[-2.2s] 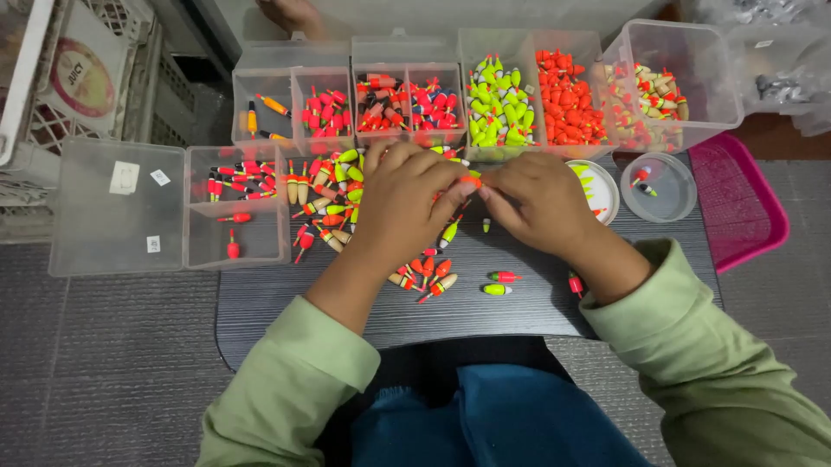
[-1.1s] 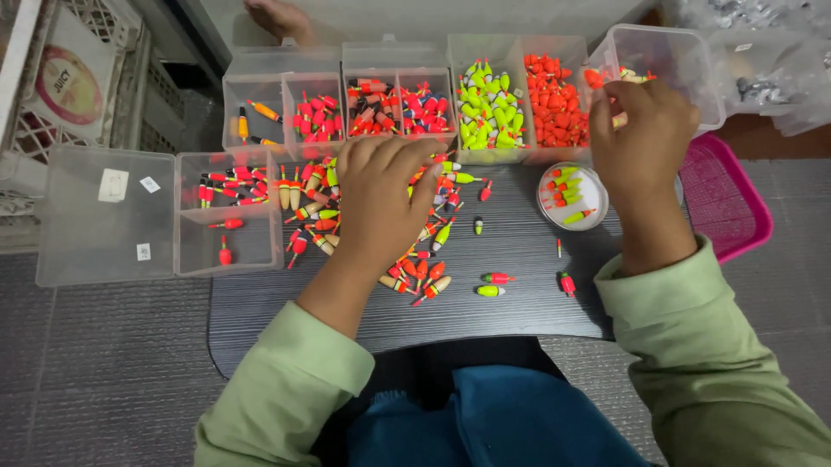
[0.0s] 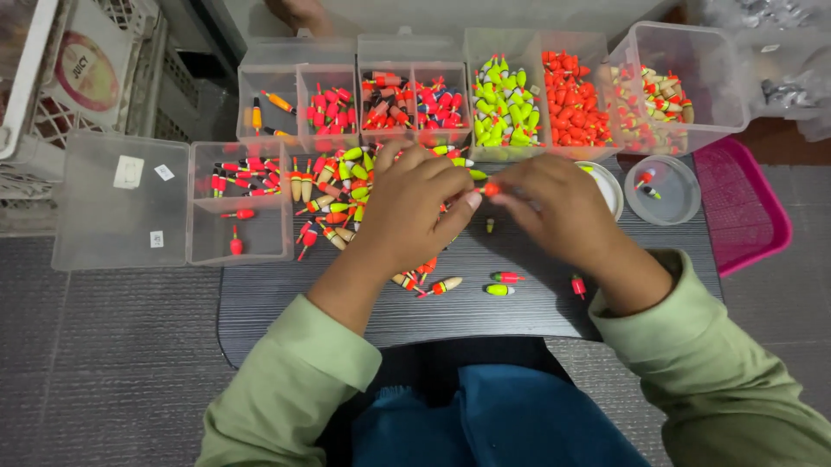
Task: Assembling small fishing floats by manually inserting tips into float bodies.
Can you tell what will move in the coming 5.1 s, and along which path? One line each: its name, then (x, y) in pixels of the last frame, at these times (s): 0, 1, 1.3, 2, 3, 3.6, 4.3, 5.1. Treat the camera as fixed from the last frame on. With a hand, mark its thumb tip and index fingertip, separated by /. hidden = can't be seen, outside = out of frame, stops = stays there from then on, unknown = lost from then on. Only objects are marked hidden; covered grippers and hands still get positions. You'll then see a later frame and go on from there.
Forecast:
orange fishing float: (491, 189) (503, 197) (523, 210) (519, 214) (499, 191) (496, 191) (498, 193) hidden
left hand: (479, 196)/(466, 194) (482, 194)/(472, 214) (484, 191)/(490, 221) (500, 221)/(499, 224) (477, 196)/(479, 194) (477, 195)/(478, 196) (479, 194)/(482, 196) (446, 160)/(455, 149)
right hand: (498, 201)/(496, 182) (522, 194)/(508, 192) (523, 215)/(530, 203) (514, 217)/(520, 202) (496, 204)/(502, 175) (484, 209)/(496, 172) (490, 201)/(498, 181) (487, 208)/(483, 197)

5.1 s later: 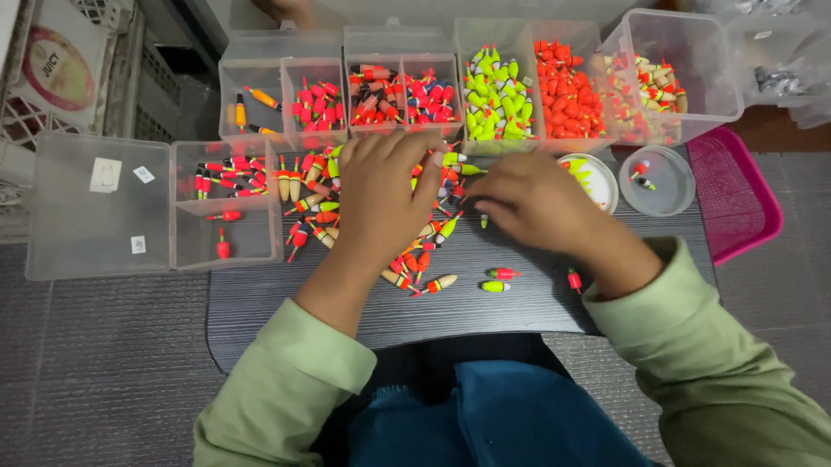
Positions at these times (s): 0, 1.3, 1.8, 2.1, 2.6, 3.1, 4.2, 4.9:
left hand: (434, 157)/(444, 145) (451, 174)/(446, 174) (456, 177)/(449, 179) (456, 179)/(451, 177) (458, 179)/(455, 177) (460, 185)/(463, 179) (458, 173)/(456, 143) (444, 169)/(447, 158)
right hand: (477, 205)/(473, 194) (462, 187)/(469, 159) (466, 186)/(470, 167) (469, 186)/(471, 165) (469, 188)/(473, 164) (476, 193)/(478, 169) (540, 121)/(557, 99) (441, 213)/(446, 195)

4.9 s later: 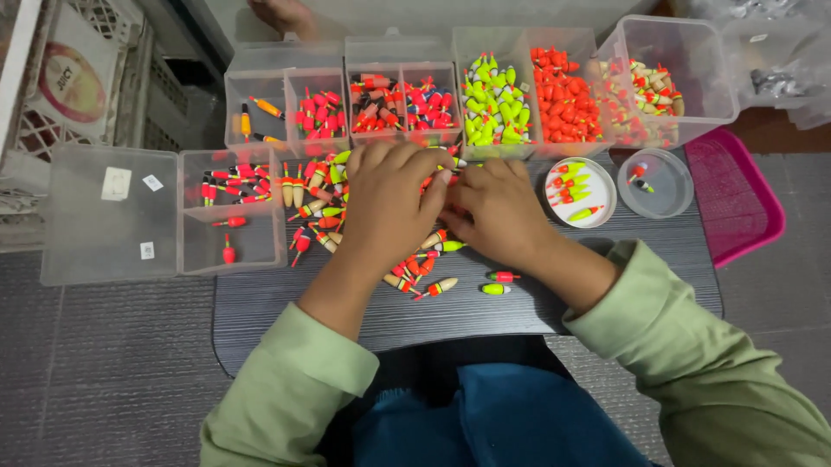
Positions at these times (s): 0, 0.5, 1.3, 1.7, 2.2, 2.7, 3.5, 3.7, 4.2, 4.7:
orange fishing float: hidden (454, 189) (457, 181) (458, 187) (456, 177) (459, 179) (580, 94) hidden hidden hidden
left hand: (445, 175)/(448, 165) (463, 190)/(449, 191) (457, 185)/(459, 167) (466, 196)/(460, 181) (463, 188)/(460, 166) (462, 186)/(460, 168) (436, 175)/(437, 146) (430, 172)/(433, 147) (438, 180)/(442, 159) (446, 183)/(444, 183)
right hand: (444, 218)/(449, 200) (463, 194)/(462, 187) (470, 189)/(465, 179) (478, 181)/(474, 203) (478, 183)/(474, 178) (477, 181)/(470, 179) (586, 104)/(589, 104) (599, 98)/(603, 99) (448, 215)/(451, 193) (460, 192)/(462, 171)

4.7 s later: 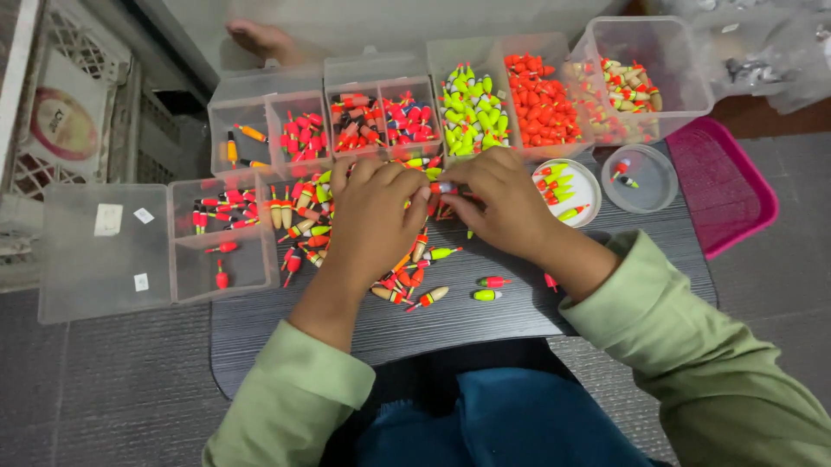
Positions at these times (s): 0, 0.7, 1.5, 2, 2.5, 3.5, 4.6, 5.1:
red and pale blue fishing float: (441, 188) (442, 191) (445, 192) (446, 192) (450, 197) (593, 199) (630, 161) (641, 159)
neon yellow fishing float: (441, 253) (441, 253) (441, 253) (441, 253) (441, 253) (441, 253) (441, 253) (433, 237)
left hand: (426, 190)/(424, 190) (428, 190)/(425, 192) (430, 192)/(431, 188) (431, 192)/(432, 189) (438, 196)/(434, 191) (436, 190)/(439, 178) (428, 190)/(429, 179) (436, 206)/(433, 190)
right hand: (441, 197)/(440, 177) (442, 201)/(447, 178) (442, 206)/(446, 171) (445, 200)/(449, 179) (440, 205)/(443, 181) (573, 199)/(564, 185) (634, 188)/(637, 162) (452, 244)/(452, 234)

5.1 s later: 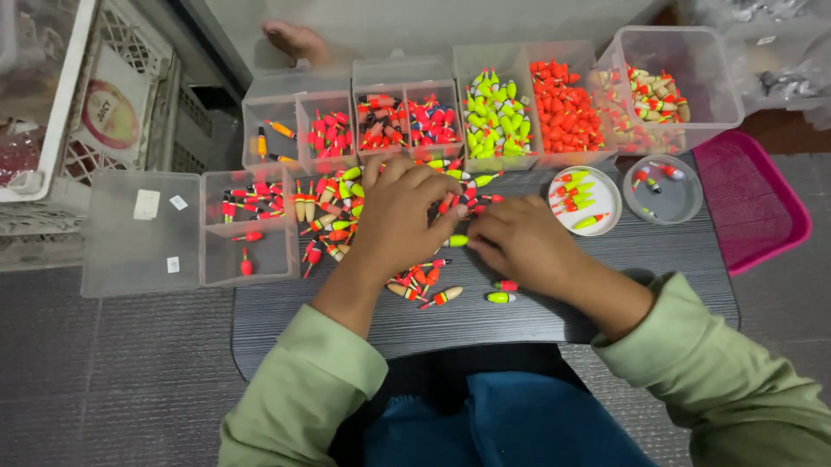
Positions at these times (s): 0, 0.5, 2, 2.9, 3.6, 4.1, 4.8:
neon yellow fishing float: (456, 240) (470, 213) (473, 206) (475, 203) (475, 204) hidden hidden
left hand: (460, 209)/(458, 193) (474, 218)/(466, 203) (475, 209)/(473, 195) (478, 211)/(477, 189) (472, 211)/(475, 192) (449, 179)/(454, 150) (470, 202)/(458, 199)
right hand: (474, 247)/(475, 237) (486, 219)/(481, 212) (489, 214)/(484, 207) (490, 211)/(483, 206) (489, 212)/(483, 205) (452, 259)/(453, 241) (473, 209)/(471, 190)

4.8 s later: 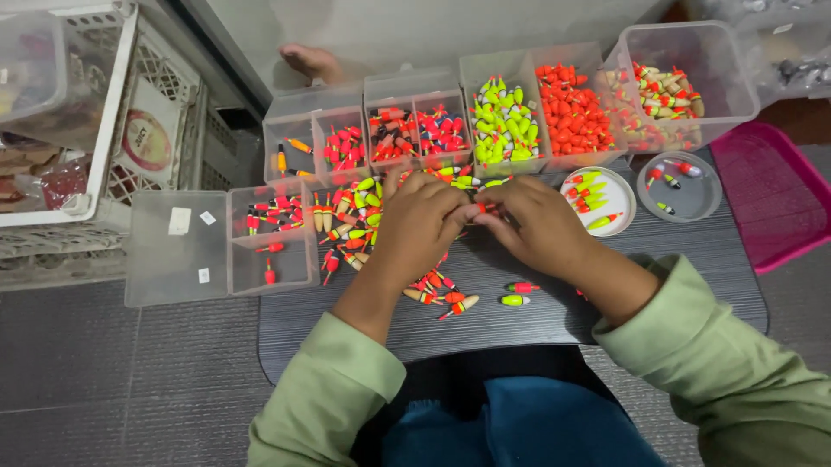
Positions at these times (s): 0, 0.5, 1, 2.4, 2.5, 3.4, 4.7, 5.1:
left hand: (478, 211)/(467, 208) (481, 214)/(469, 199) (475, 210)/(478, 192) (482, 207)/(489, 191) (481, 209)/(489, 195) (479, 207)/(478, 190) (475, 199)/(474, 166) (476, 212)/(481, 190)
right hand: (482, 217)/(479, 199) (495, 214)/(490, 208) (493, 211)/(486, 207) (502, 209)/(504, 210) (502, 209)/(502, 208) (494, 209)/(491, 202) (636, 112)/(644, 99) (493, 223)/(497, 207)

